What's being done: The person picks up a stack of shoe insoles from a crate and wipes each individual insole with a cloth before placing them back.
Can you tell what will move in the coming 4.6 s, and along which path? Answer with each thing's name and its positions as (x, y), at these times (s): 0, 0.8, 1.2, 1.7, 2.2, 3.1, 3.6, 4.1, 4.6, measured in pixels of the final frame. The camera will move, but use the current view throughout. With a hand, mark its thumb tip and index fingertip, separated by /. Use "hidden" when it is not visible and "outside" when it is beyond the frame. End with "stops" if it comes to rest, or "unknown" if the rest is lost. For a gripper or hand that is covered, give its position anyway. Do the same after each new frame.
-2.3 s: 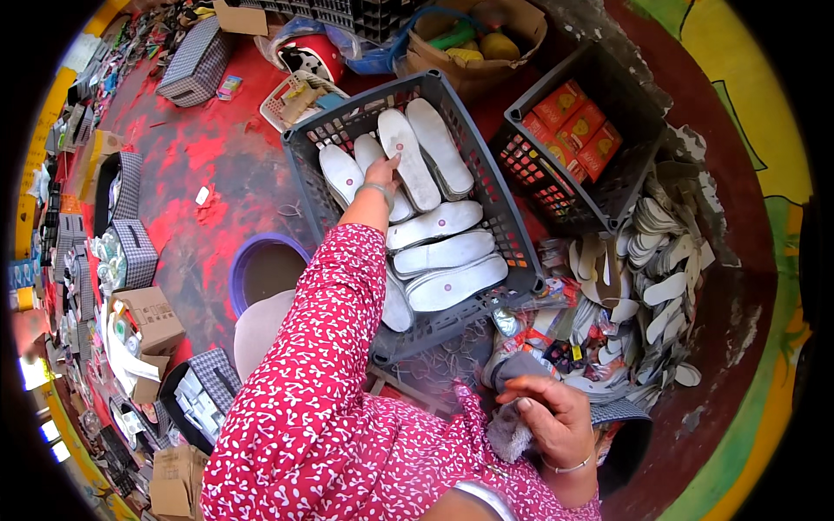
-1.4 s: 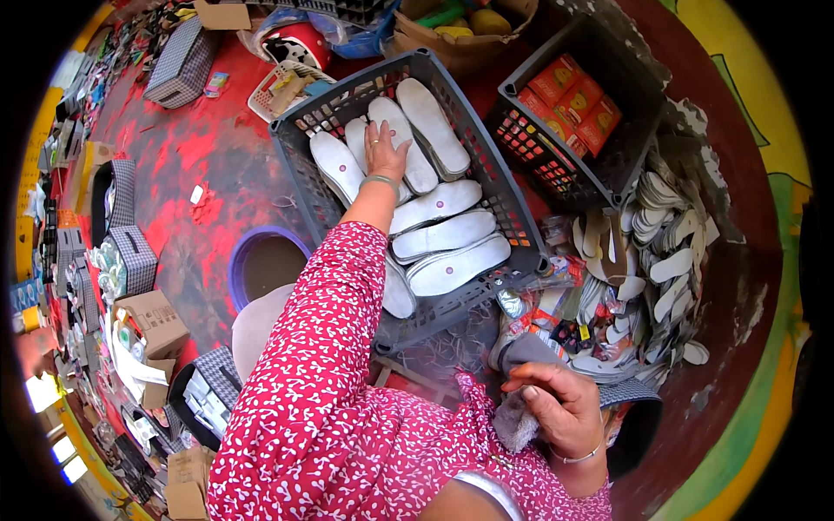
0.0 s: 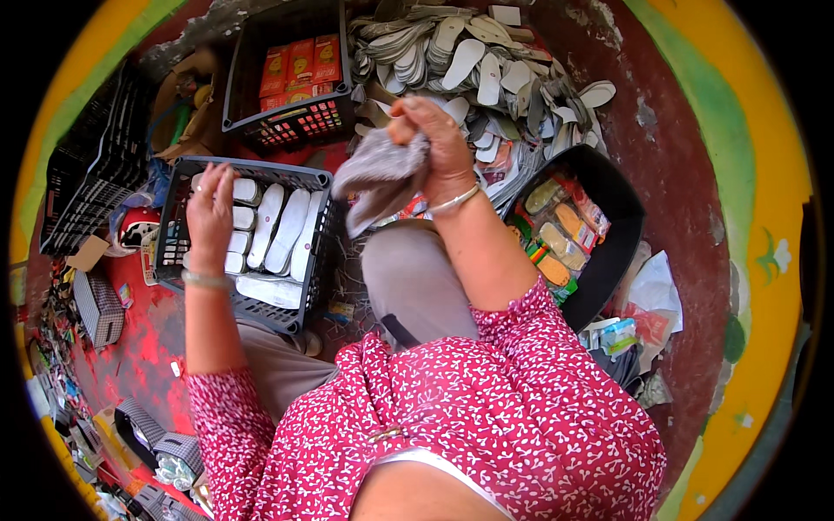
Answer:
gray wiping cloth: (380, 176) (521, 178) (525, 183) (485, 143) (296, 262) (297, 247) (307, 220) (410, 132) (275, 261)
stack of white insoles: hidden hidden (501, 191) (442, 107) (251, 210) (210, 206) (223, 191) (207, 223) (210, 227)
single beige insole: hidden hidden hidden hidden hidden (221, 174) (255, 151) hidden hidden
thin white tie string: hidden hidden hidden hidden (257, 208) (256, 249) (263, 252) (217, 221) (239, 250)
left hand: (226, 174)/(228, 168) (272, 207)/(270, 200) (277, 210)/(271, 211) (282, 202)/(280, 205) (177, 226)/(232, 174) (191, 214)/(220, 174) (227, 198)/(227, 174) (162, 219)/(189, 187) (193, 207)/(205, 186)
right hand: (406, 108)/(393, 116) (517, 162)/(538, 161) (524, 162)/(542, 158) (479, 84)/(478, 78) (284, 225)/(265, 187) (238, 212)/(244, 182) (271, 157)/(264, 156) (390, 79)/(395, 63) (248, 244)/(238, 242)

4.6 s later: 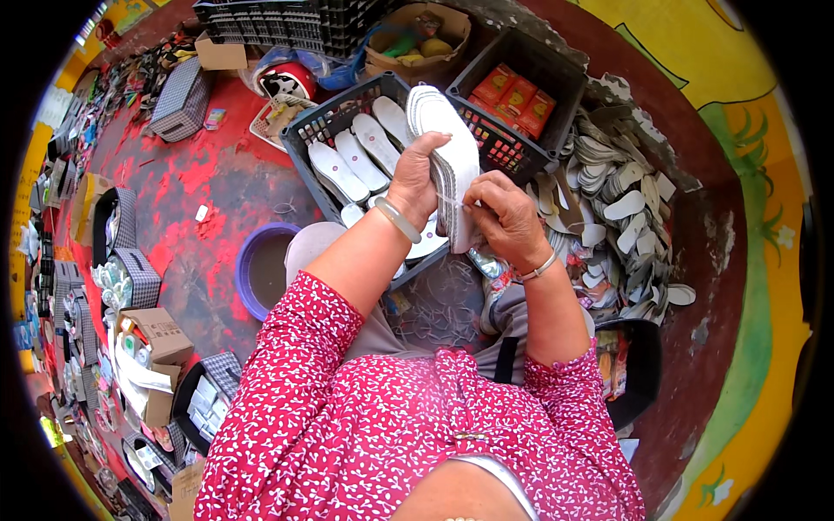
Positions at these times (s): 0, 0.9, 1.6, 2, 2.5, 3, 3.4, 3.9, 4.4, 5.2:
gray wiping cloth: (485, 241) (480, 235) (492, 246) (514, 235) (517, 244) (548, 236) (557, 259) (549, 250) (544, 245) (527, 239)
stack of white insoles: (447, 163) (431, 141) (458, 120) (459, 132) (400, 111) (472, 135) (485, 219) (490, 188) (488, 170) (482, 167)
thin white tie string: (452, 202) (463, 208) (494, 172) (480, 173) (478, 191) hidden hidden hidden hidden hidden
left hand: (445, 133)/(459, 130) (423, 121)/(437, 116) (476, 139)/(463, 108) (449, 129)/(467, 114) (392, 100)/(396, 88) (462, 154)/(481, 125) (470, 241)/(492, 180) (433, 174)/(439, 151) (425, 135)/(436, 136) (437, 145)/(426, 133)
right hand: (473, 208)/(472, 200) (472, 206)/(474, 196) (478, 190)/(480, 176) (509, 187)/(506, 157) (506, 223)/(501, 219) (567, 176)/(550, 162) (549, 202)/(530, 183) (553, 190)/(539, 178) (559, 180)/(537, 171) (540, 181)/(535, 157)

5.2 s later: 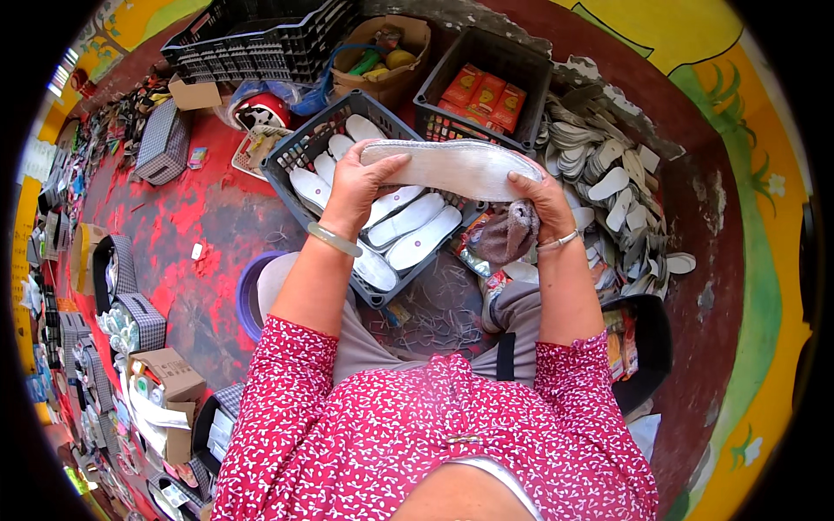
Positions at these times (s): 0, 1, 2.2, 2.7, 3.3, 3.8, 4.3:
gray wiping cloth: (507, 233) (521, 232) (507, 221) (511, 209) (517, 208) (511, 214) (506, 220)
stack of white insoles: (451, 169) (465, 170) (464, 192) (471, 178) (473, 185) (465, 205) (469, 192)
left hand: (403, 155)/(392, 145) (402, 164)/(403, 134) (467, 215)/(464, 174) (467, 218)/(459, 161) (467, 222)/(458, 170) (472, 230)/(467, 186) (468, 219)/(460, 175)
right hand: (510, 174)/(504, 151) (528, 183)/(529, 144) (507, 164)/(525, 125) (510, 166)/(522, 144) (511, 168)/(524, 152) (509, 171)/(516, 155) (507, 164)/(518, 133)

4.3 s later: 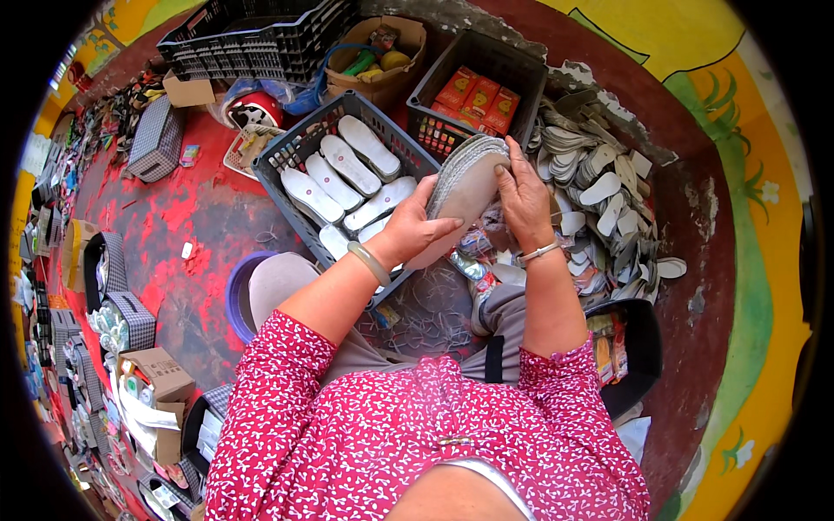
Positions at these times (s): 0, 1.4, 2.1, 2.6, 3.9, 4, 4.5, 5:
gray wiping cloth: (496, 224) (485, 234) (484, 236) (499, 225) hidden hidden hidden hidden
stack of white insoles: (460, 195) (461, 185) (441, 206) (441, 221) (455, 195) (457, 194) (456, 195) (450, 214)
left hand: (459, 223)/(452, 178) (457, 224)/(448, 165) (453, 213)/(448, 177) (449, 233)/(448, 196) (449, 223)/(447, 178) (449, 224)/(448, 178) (450, 225)/(449, 181) (455, 232)/(453, 189)
right hand: (499, 168)/(511, 138) (498, 164)/(489, 143) (486, 166)/(470, 159) (495, 188)/(496, 168) (492, 185)/(500, 161) (492, 186)/(500, 161) (491, 191)/(499, 168) (490, 190)/(499, 174)

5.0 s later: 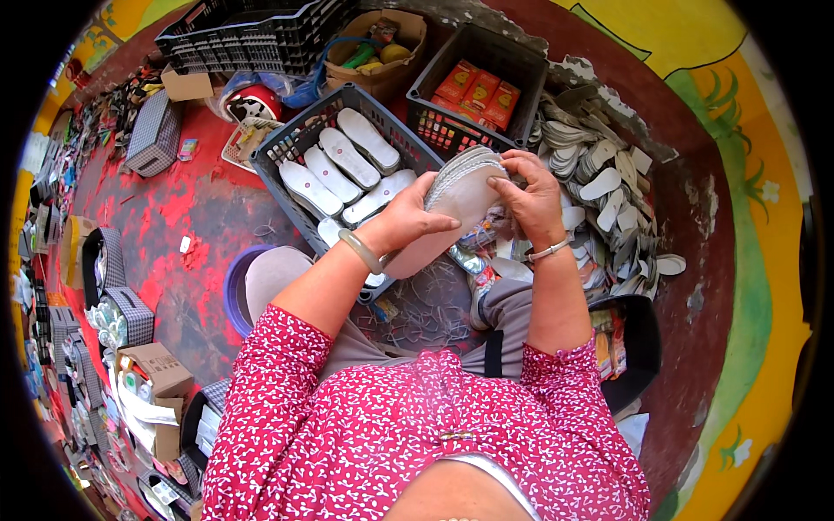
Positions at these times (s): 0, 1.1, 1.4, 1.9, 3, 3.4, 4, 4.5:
gray wiping cloth: hidden (491, 227) (463, 239) (470, 168) (436, 179) (439, 179) (440, 181) (559, 167)
stack of white insoles: (451, 206) (450, 201) (441, 196) (446, 219) (437, 199) (439, 201) (443, 194) (430, 174)
left hand: (455, 224)/(453, 181) (456, 203)/(449, 167) (443, 172)/(442, 164) (448, 175)/(452, 172) (437, 216)/(452, 156) (435, 216)/(453, 159) (437, 211)/(454, 154) (415, 181)/(438, 141)
right hand: (491, 183)/(500, 166) (490, 159)/(489, 147) (456, 162)/(461, 152) (501, 142)/(485, 135) (441, 186)/(450, 183) (443, 186)/(452, 184) (446, 190)/(454, 191) (587, 149)/(568, 139)

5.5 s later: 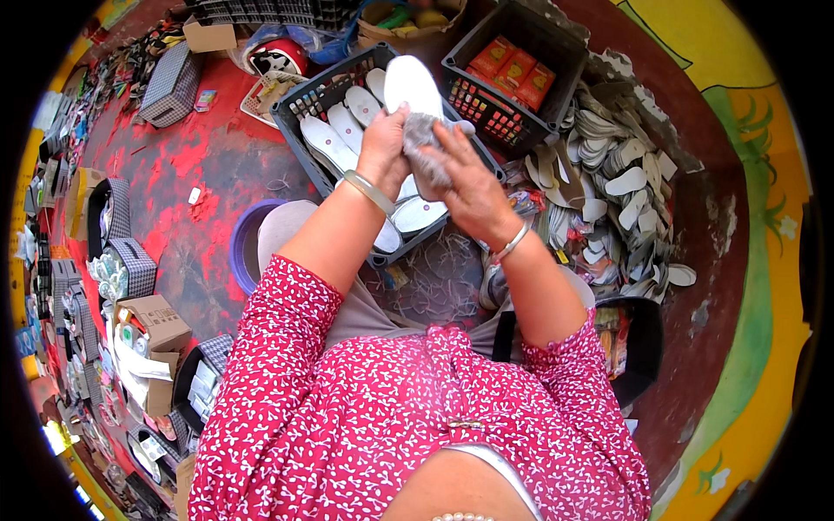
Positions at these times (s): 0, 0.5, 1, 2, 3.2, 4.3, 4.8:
gray wiping cloth: (427, 146) (537, 149) (426, 183) (440, 179) (524, 206) (509, 201) (527, 157)
stack of white insoles: (417, 124) (410, 98) (456, 123) (419, 113) (487, 180) (473, 182) (452, 161)
left hand: (409, 104)/(418, 100) (374, 79)/(411, 75) (437, 102)/(475, 114) (394, 83)/(424, 88) (472, 133)/(494, 145) (484, 148)/(482, 122) (450, 125)/(479, 134)
right hand: (439, 183)/(424, 147) (547, 155)/(537, 131) (454, 193)/(440, 169) (479, 206)/(454, 198) (527, 145)/(516, 140) (520, 141)/(505, 128) (563, 138)/(531, 128)

